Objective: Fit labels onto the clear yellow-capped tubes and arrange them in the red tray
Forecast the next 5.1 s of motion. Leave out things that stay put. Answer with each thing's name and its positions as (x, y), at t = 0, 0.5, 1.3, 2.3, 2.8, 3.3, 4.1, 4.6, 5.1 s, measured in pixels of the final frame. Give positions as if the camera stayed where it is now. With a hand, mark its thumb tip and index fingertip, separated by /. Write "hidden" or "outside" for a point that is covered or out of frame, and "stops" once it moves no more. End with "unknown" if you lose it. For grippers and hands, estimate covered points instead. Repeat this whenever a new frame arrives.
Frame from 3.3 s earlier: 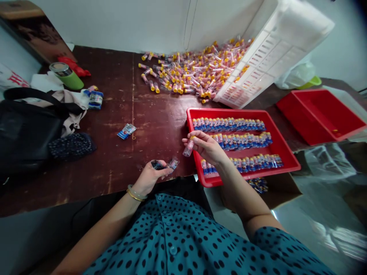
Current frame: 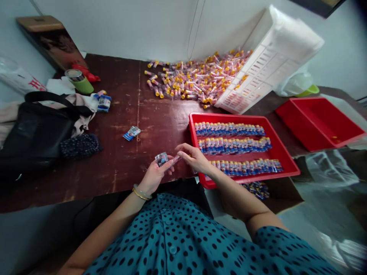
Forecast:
stack of blue printed labels: (162, 159) (157, 167) (157, 168) (169, 165) (172, 163) (175, 167) (176, 158) (174, 163) (180, 164)
clear yellow-capped tube: (177, 158) (172, 161) (184, 150) (177, 168) (181, 166) (203, 144) (206, 140) hidden hidden
clear yellow-capped tube: (178, 150) (184, 160) hidden (191, 169) (196, 165) (196, 162) (197, 157) (209, 152) (201, 157)
blue label sleeve: hidden (168, 169) (173, 169) (175, 174) (179, 171) (203, 147) (207, 143) hidden hidden
left hand: (174, 162)/(173, 159) (172, 164)/(169, 165) (173, 173)/(166, 175) (179, 165)/(181, 164) (181, 163)/(183, 162) (184, 164)/(185, 165) (188, 159)/(184, 159) (189, 167)/(182, 168) (195, 169)/(188, 168)
right hand: (181, 151)/(178, 153) (176, 163)/(175, 162) (191, 143)/(188, 141) (179, 171)/(178, 166) (184, 166)/(183, 166) (202, 137)/(202, 138) (187, 159)/(190, 159) (211, 144)/(213, 140) (201, 151)/(204, 145)

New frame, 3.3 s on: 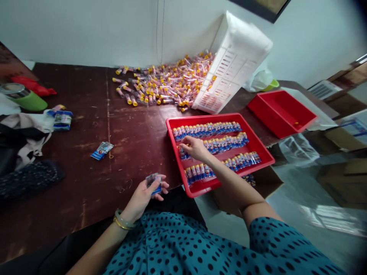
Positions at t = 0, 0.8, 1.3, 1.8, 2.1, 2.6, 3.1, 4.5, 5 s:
stack of blue printed labels: (154, 183) (154, 172) (152, 179) (158, 178) (165, 181) (168, 180) (165, 180) (111, 173) (116, 169)
clear yellow-capped tube: (174, 174) (175, 168) (186, 160) (177, 169) (176, 178) (179, 181) (239, 138) hidden hidden
clear yellow-capped tube: hidden hidden hidden hidden hidden hidden hidden (149, 104) (141, 162)
blue label sleeve: hidden (165, 178) (167, 176) (172, 180) (174, 188) (177, 189) (238, 140) hidden hidden
left hand: (163, 177)/(166, 177) (167, 171)/(164, 171) (169, 180)/(161, 183) (174, 181)/(168, 181) (177, 180)/(179, 180) (182, 180)/(182, 180) (173, 175)/(176, 174) (114, 167)/(124, 170) (131, 165)/(132, 165)
right hand: (181, 144)/(182, 145) (163, 173)/(168, 171) (187, 153)/(189, 147) (176, 164)/(180, 155) (175, 181)/(177, 173) (181, 181)/(182, 177) (238, 131)/(235, 133) (146, 104)/(148, 103) (140, 162)/(139, 164)

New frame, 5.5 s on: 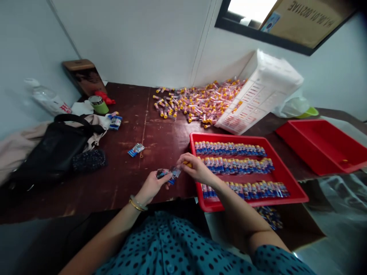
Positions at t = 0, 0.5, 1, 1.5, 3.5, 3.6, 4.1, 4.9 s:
stack of blue printed labels: (162, 175) (162, 174) (171, 175) (180, 178) hidden (169, 170) (160, 169) (160, 168)
clear yellow-capped tube: (182, 164) (187, 162) (184, 169) (187, 183) hidden hidden hidden hidden
blue label sleeve: (174, 175) (178, 175) (180, 178) (185, 188) hidden hidden hidden hidden
left hand: (173, 174)/(172, 177) (177, 180)/(172, 181) (182, 177)/(180, 178) (190, 179)/(191, 179) unknown
right hand: (181, 165)/(179, 164) (193, 155)/(189, 152) (188, 163)/(189, 161) (189, 183)/(189, 178) (179, 174)/(180, 174) (178, 173)/(177, 175) (177, 160)/(175, 157) (176, 159)/(176, 161)

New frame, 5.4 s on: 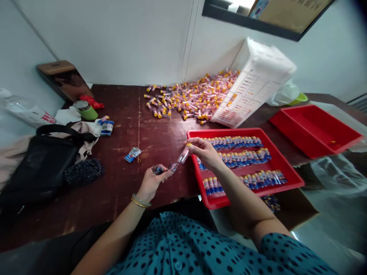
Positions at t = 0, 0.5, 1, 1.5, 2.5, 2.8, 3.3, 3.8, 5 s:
stack of blue printed labels: (158, 170) (167, 174) (174, 179) (178, 183) (182, 176) (186, 175) (178, 176) (175, 174) (156, 170)
clear yellow-capped tube: (185, 154) (184, 165) (188, 170) (196, 164) (190, 181) (195, 180) (266, 149) hidden hidden
blue label sleeve: (173, 168) (180, 177) (183, 184) (188, 188) (189, 187) (193, 186) (266, 152) hidden hidden
left hand: (173, 171)/(167, 174) (180, 183)/(174, 180) (187, 183)/(181, 184) (190, 192)/(184, 191) (193, 179)/(193, 175) (197, 177)/(197, 172) (187, 176)/(186, 176) (183, 170)/(182, 172) (168, 168)/(167, 168)
right hand: (189, 146)/(187, 142) (187, 159)/(186, 152) (190, 165)/(193, 163) (200, 161)/(203, 161) (192, 184)/(193, 177) (197, 180)/(197, 177) (265, 139)/(265, 139) (231, 124)/(230, 124) (173, 166)/(171, 165)

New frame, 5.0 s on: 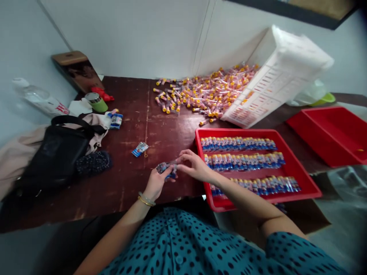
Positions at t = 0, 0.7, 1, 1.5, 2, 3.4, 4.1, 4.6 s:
stack of blue printed labels: (163, 168) (172, 177) (174, 175) (184, 179) (192, 175) (168, 162) (169, 164) (185, 161)
clear yellow-capped tube: (179, 160) (200, 163) (198, 167) (203, 173) (200, 182) hidden hidden hidden
blue label sleeve: (173, 171) (187, 178) (188, 178) (195, 183) (197, 187) hidden hidden hidden
left hand: (175, 167)/(174, 167) (188, 184)/(181, 185) (190, 183)/(182, 182) (197, 185)/(193, 183) (203, 179)/(201, 176) (174, 160)/(176, 159) (175, 162)/(176, 162) (197, 163)/(194, 163)
right hand: (180, 165)/(178, 164) (208, 158)/(203, 153) (206, 162)/(201, 156) (208, 167)/(205, 161) (200, 182)/(200, 175) (202, 139)/(199, 140) unknown

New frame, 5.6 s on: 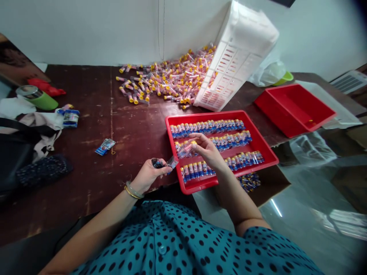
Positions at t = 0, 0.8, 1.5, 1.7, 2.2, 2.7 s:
stack of blue printed labels: (158, 163) (167, 164) (170, 167) (169, 164) (168, 162) (163, 153)
clear yellow-capped tube: (188, 150) (182, 159) (181, 166) (180, 165) (179, 164) (179, 142)
blue label sleeve: (172, 163) (175, 170) (178, 174) (178, 172) (177, 170) (178, 144)
left hand: (174, 169)/(167, 171) (179, 166)/(180, 163) (181, 170)/(182, 166) (182, 168)/(182, 164) (180, 166)/(180, 163) (173, 153)/(175, 151)
right hand: (191, 146)/(189, 139) (184, 155)/(186, 153) (182, 164)/(184, 162) (180, 166)/(182, 161) (178, 162)/(181, 160) (179, 134)/(180, 133)

